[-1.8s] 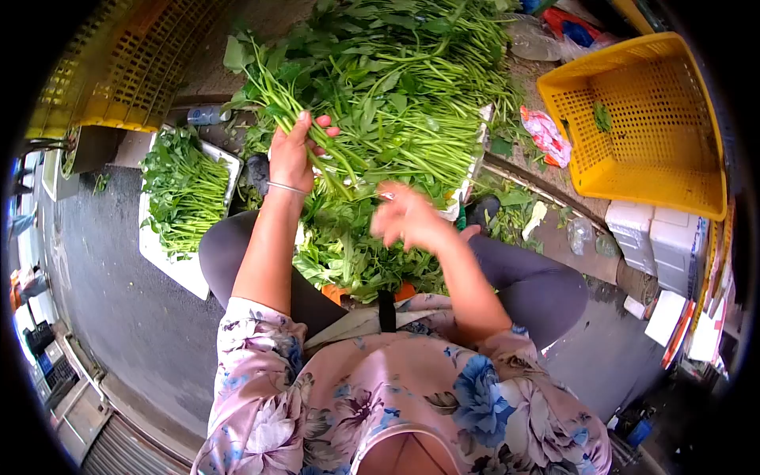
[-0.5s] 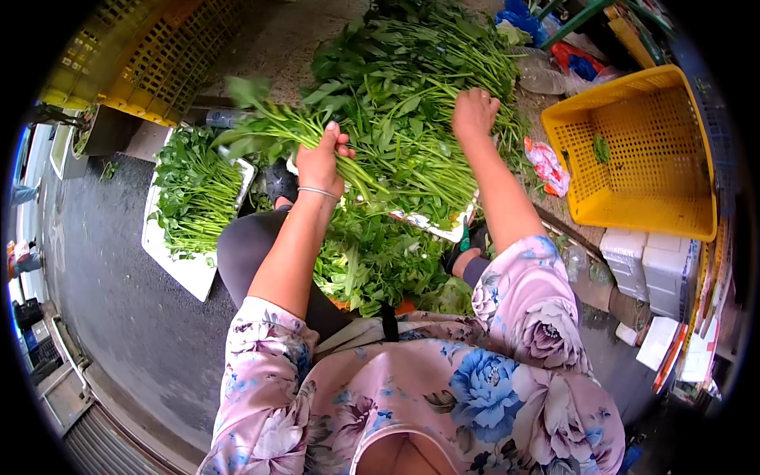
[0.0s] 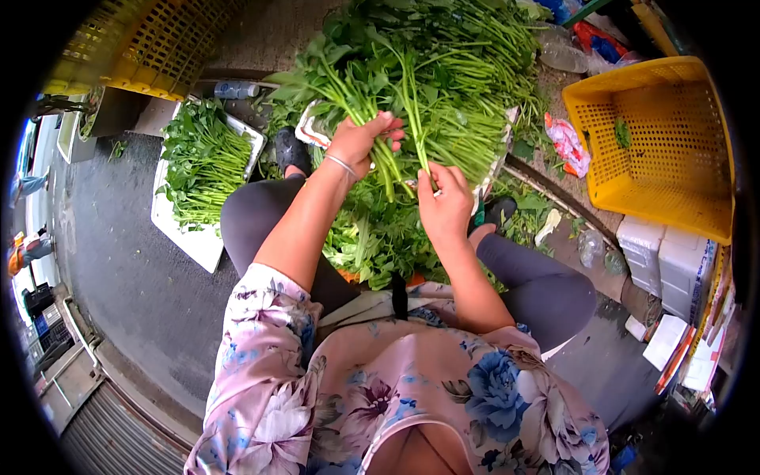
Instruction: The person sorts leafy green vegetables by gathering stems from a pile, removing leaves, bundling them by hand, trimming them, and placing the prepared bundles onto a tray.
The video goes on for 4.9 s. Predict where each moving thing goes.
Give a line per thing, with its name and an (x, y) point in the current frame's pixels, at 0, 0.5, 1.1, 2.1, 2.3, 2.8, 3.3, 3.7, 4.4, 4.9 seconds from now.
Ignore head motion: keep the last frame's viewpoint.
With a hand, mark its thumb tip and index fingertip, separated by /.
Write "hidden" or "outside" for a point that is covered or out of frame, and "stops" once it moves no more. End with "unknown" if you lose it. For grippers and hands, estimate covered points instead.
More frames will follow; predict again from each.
bunch of water spinach: (354, 109) (385, 119) (311, 99) (305, 94) (303, 99) (303, 101) (266, 123) (344, 173) (342, 183) (341, 187)
loose handful of water spinach: hidden hidden (459, 48) (451, 19) (447, 49) (432, 91) hidden hidden hidden hidden
left hand: (389, 114)/(390, 116) (407, 129)/(407, 122) (339, 98)/(335, 93) (334, 92)/(331, 90) (332, 95)/(330, 92) (336, 106)/(336, 101) (298, 123)/(294, 120) (380, 207)/(373, 193) (382, 195)/(379, 188) (377, 200)/(369, 192)
right hand: (425, 173)/(430, 165) (416, 130)/(403, 135) (471, 94)/(480, 68) (500, 45)/(505, 35) (493, 74)/(482, 85) (489, 106)/(507, 105) (387, 141)/(378, 147) (395, 190)/(383, 187) (411, 207)/(412, 206) (397, 248)/(406, 247)

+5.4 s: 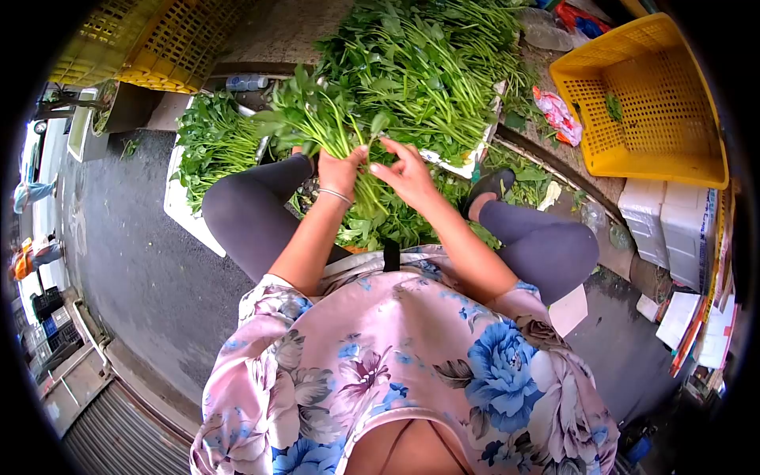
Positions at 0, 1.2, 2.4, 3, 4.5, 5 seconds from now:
bunch of water spinach: (329, 134) (324, 133) (357, 92) (354, 94) (361, 112) (332, 107)
left hand: (364, 147)/(354, 142) (354, 132)/(343, 130) (391, 104)/(385, 105) (386, 105)/(384, 100) (390, 118)/(389, 115) (363, 112)/(357, 109)
right hand: (376, 166)/(384, 146) (442, 130)/(435, 137) (405, 123)/(405, 117) (392, 92)/(392, 97) (398, 123)/(394, 137) (412, 187)/(418, 195)

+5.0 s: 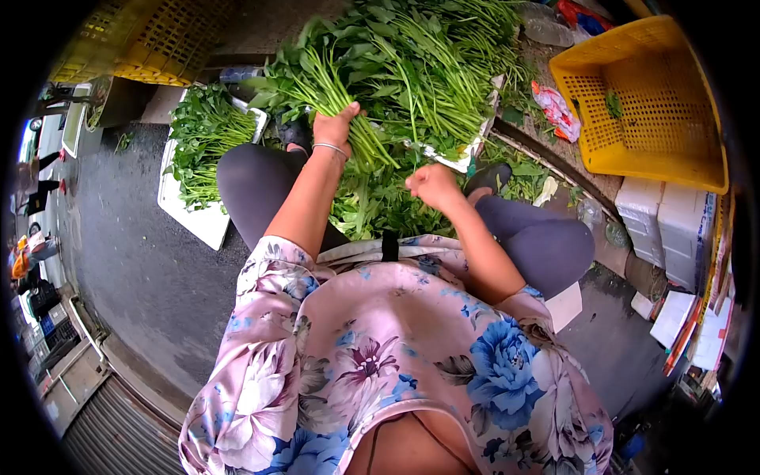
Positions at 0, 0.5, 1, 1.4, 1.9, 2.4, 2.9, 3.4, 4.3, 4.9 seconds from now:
bunch of water spinach: (325, 100) (331, 97) (324, 102) (331, 92) (354, 97) (350, 93) (326, 98) (354, 106) (343, 113) (332, 108)
left hand: (357, 105)/(351, 101) (365, 105)/(358, 97) (357, 107)/(348, 102) (368, 101)/(359, 96) (387, 109)/(382, 105) (379, 106)/(377, 103) (349, 96)/(353, 96) (386, 115)/(383, 107) (369, 124)/(367, 117) (346, 119)/(347, 109)
right hand: (406, 181)/(412, 189) (395, 127)/(384, 146) (409, 173)/(415, 181) (398, 141)/(396, 139) (387, 118)/(388, 116) (391, 155)/(399, 160) (423, 129)/(427, 128) (394, 153)/(397, 150) (377, 122)/(381, 131) (409, 105)/(411, 102)

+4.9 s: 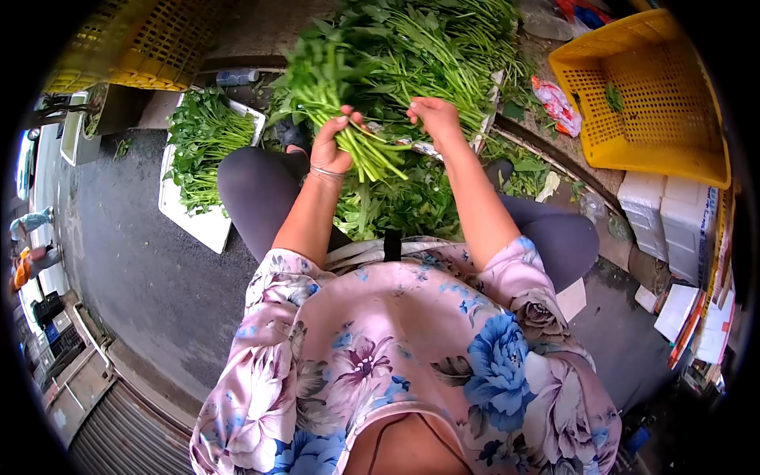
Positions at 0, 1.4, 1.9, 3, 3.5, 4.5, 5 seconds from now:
bunch of water spinach: (330, 109) (312, 111) (337, 115) (329, 113) (335, 109) (345, 114) (341, 114)
left hand: (345, 120)/(345, 110) (352, 120)/(346, 115) (370, 120)/(369, 115) (330, 109)/(335, 101) (356, 112)/(361, 104) (376, 118)/(377, 112) (377, 122)/(373, 118)
right hand: (409, 104)/(410, 100) (419, 101)/(429, 93) (393, 154)/(397, 150) (446, 99)/(461, 85) (435, 106)/(447, 108) (402, 138)/(408, 131) (415, 192)/(422, 187)

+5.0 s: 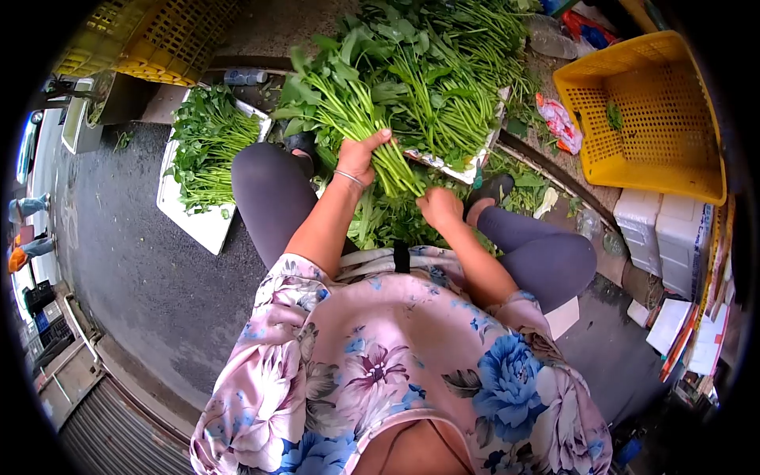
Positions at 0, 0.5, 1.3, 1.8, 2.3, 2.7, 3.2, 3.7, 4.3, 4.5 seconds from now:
bunch of water spinach: (354, 121) (351, 114) (349, 116) (371, 115) (358, 119) (330, 110) (366, 118) (368, 118) (343, 114) (345, 121)
left hand: (389, 131)/(386, 128) (385, 138)/(381, 129) (383, 133)/(384, 131) (403, 134)/(399, 126) (386, 132)/(385, 128) (347, 112)/(352, 103) (400, 135)/(396, 127) (396, 141)/(392, 128) (367, 125)/(365, 116) (371, 127)/(370, 122)
right hand: (420, 203)/(427, 199) (394, 133)/(397, 134) (447, 131)/(443, 132) (405, 164)/(409, 163) (426, 156)/(442, 144) (448, 104)/(443, 108) (405, 157)/(409, 163) (406, 125)/(411, 132) (414, 127)/(423, 130) (422, 126)/(418, 131)

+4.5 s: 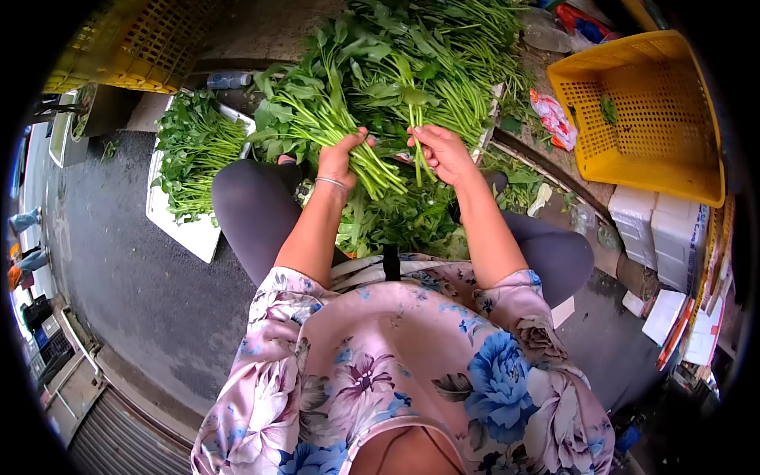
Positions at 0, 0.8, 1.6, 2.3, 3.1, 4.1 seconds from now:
bunch of water spinach: (332, 128) (356, 133) (355, 132) (359, 136) (338, 116) (326, 104)
left hand: (360, 134)/(359, 128) (391, 146)/(387, 139) (387, 151)/(385, 142) (389, 157)/(387, 148) (364, 134)/(367, 124) (373, 151)/(365, 130)
right hand: (414, 131)/(410, 137) (390, 110)/(397, 113) (393, 136)/(397, 140) (396, 164)/(402, 163) (414, 216)/(427, 201) (416, 157)/(413, 154)

